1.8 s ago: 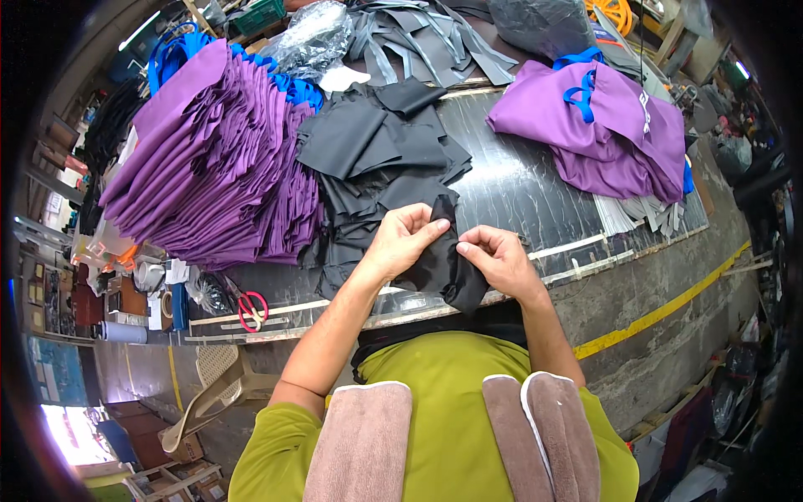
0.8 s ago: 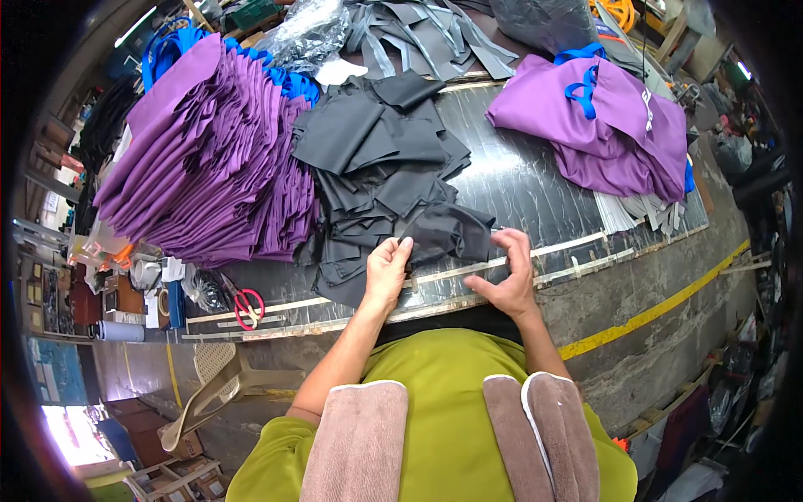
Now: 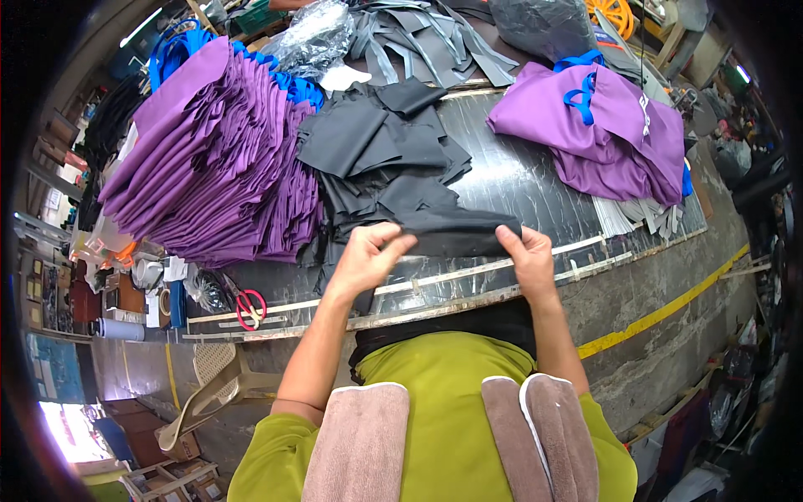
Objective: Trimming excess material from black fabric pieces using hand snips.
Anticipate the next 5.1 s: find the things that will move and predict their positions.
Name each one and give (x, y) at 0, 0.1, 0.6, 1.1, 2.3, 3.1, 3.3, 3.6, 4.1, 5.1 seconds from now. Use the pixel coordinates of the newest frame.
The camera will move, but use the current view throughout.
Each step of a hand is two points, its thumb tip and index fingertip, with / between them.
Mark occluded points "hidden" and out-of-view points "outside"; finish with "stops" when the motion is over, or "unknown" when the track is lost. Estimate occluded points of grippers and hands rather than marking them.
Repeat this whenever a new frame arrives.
black fabric piece with a tab: (454, 233) (457, 226) (459, 224) (447, 222) (458, 244) (449, 244) (460, 283) (471, 271) (465, 261) (436, 283)
left hand: (409, 234)/(396, 250) (406, 227)/(395, 247) (407, 213)/(415, 205) (403, 211)/(396, 218) (461, 254)/(462, 220) (472, 272)/(481, 256) (477, 252)/(467, 243) (468, 243)/(457, 234) (459, 240)/(459, 230) (459, 229)/(453, 234)
right hand: (496, 232)/(489, 237) (504, 229)/(493, 229) (510, 214)/(496, 202) (491, 210)/(493, 203) (493, 287)/(497, 275) (505, 262)/(502, 258) (519, 230)/(522, 218) (488, 239)/(496, 206) (483, 246)/(490, 218) (474, 258)/(468, 240)

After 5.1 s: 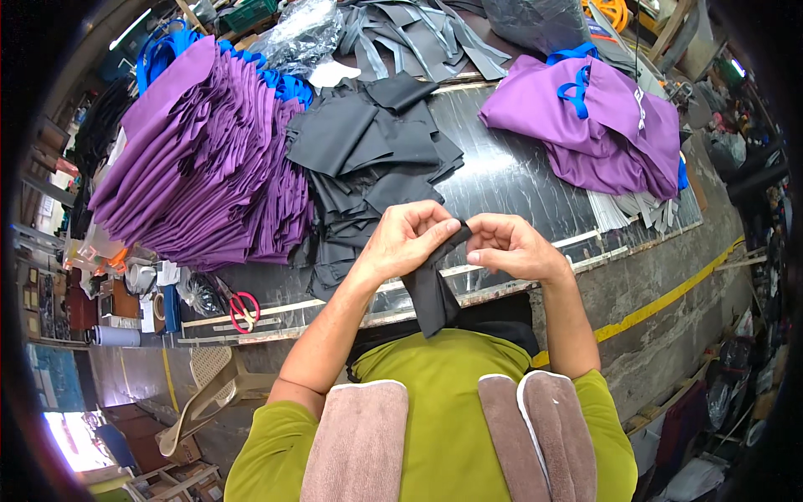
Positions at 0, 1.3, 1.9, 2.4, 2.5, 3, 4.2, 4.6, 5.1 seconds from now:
black fabric piece with a tab: (430, 282) (445, 272) (453, 277) (463, 280) (465, 278) (465, 275) (437, 277) (429, 284) (429, 277)
left hand: (454, 227)/(447, 232) (444, 220)/(438, 233) (434, 242)/(435, 248) (447, 255)/(443, 258) (448, 256)/(444, 258) (450, 256)/(445, 255) (441, 244)/(441, 234) (404, 206)/(410, 190) (384, 282)/(393, 257)
right hand: (469, 256)/(462, 239) (463, 256)/(468, 256) (472, 242)/(478, 246) (465, 229)/(462, 232) (467, 227)/(465, 233) (467, 230)/(467, 233) (462, 253)/(462, 239) (486, 215)/(479, 202) (474, 284)/(476, 265)

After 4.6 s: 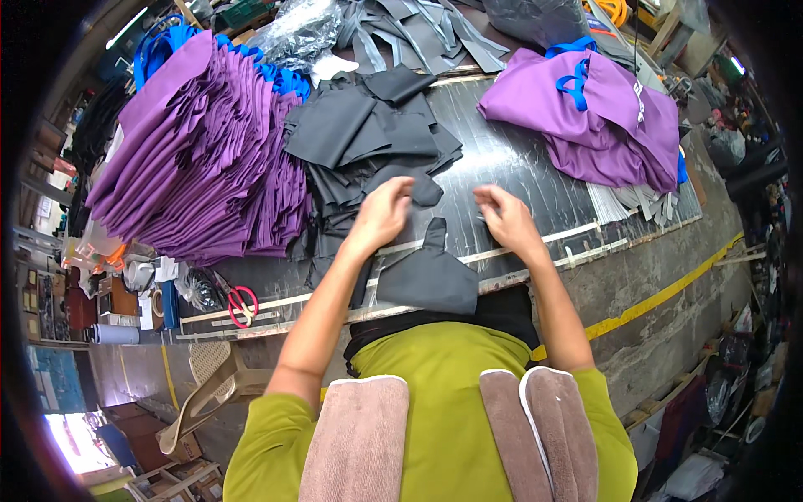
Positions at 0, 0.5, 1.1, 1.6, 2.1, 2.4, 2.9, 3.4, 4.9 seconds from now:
black fabric piece with a tab: (429, 276) (429, 269) (446, 262) (456, 261) (451, 252) (458, 261) (453, 264) (445, 262) (444, 261)
left hand: (404, 198)/(410, 182) (384, 274)/(393, 249) (381, 242)/(385, 237) (457, 294)/(466, 257) (456, 294)/(463, 257) (453, 280)/(459, 251) (467, 287)/(460, 239) (458, 289)/(457, 239) (468, 274)/(459, 229)
right hand: (486, 206)/(479, 194) (475, 276)/(477, 257) (500, 256)/(488, 242) (507, 248)/(502, 241) (444, 290)/(461, 247) (476, 268)/(488, 235) (487, 263)/(491, 236) (478, 268)/(483, 239) (487, 274)/(486, 265)

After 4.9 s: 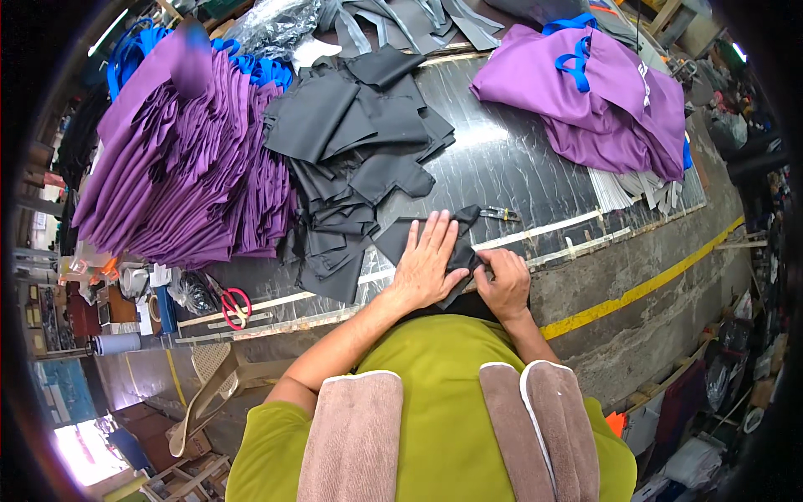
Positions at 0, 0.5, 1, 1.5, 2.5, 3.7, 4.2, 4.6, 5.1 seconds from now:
black fabric piece with a tab: (437, 254) (438, 247) (446, 245) (452, 247) (453, 247) (453, 244) stops
small metal hand snips: (498, 215) (498, 215) (498, 215) (501, 206) hidden (518, 191) stops
left hand: (462, 266)/(452, 219) (466, 254)/(458, 218) (457, 277)/(473, 241) (463, 284)/(463, 221) (460, 300)/(450, 205) (461, 296)/(470, 217) (462, 298)/(473, 225) (463, 298)/(479, 238) (461, 294)/(480, 231)
right hand: (482, 265)/(481, 256) (479, 275)/(476, 258) (502, 260)/(501, 250) (509, 207)/(510, 199) (460, 200)/(450, 202) (473, 219)/(488, 227) (482, 230)/(491, 211) (485, 220)/(495, 202) (491, 248)/(499, 244)

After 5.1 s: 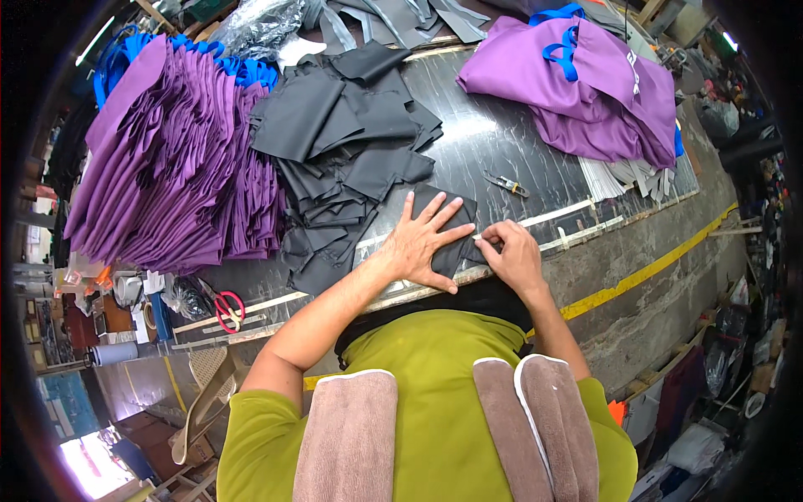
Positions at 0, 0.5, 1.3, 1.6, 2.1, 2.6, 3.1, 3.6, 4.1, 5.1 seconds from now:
black fabric piece with a tab: (444, 233) (444, 231) (444, 231) (445, 230) (441, 230) (442, 230) (444, 229) (436, 272) (444, 270) (411, 273)
right hand: (482, 241)/(489, 237) (472, 254)/(478, 241) (483, 261)/(489, 240) (497, 263)/(498, 242) (496, 260)/(500, 237) (499, 256)/(500, 246) (486, 264)/(495, 255) (492, 259)/(496, 255) (486, 254)/(489, 243) (489, 266)/(482, 255)

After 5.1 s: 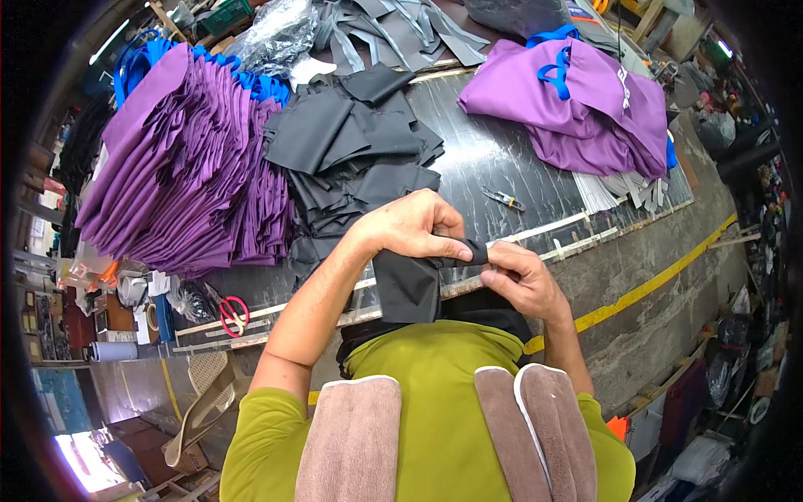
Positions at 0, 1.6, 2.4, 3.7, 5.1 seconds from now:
black fabric piece with a tab: (413, 277) (447, 247) (446, 255) (446, 272) (446, 263)
left hand: (465, 256)/(440, 248) (440, 196)/(440, 192) (441, 233)/(446, 217) (427, 265)/(429, 246) (448, 219)/(442, 228)
right hand: (487, 271)/(479, 261) (467, 226)/(468, 225) (470, 238)/(473, 232) (461, 280)/(468, 253) (448, 201)/(460, 213)

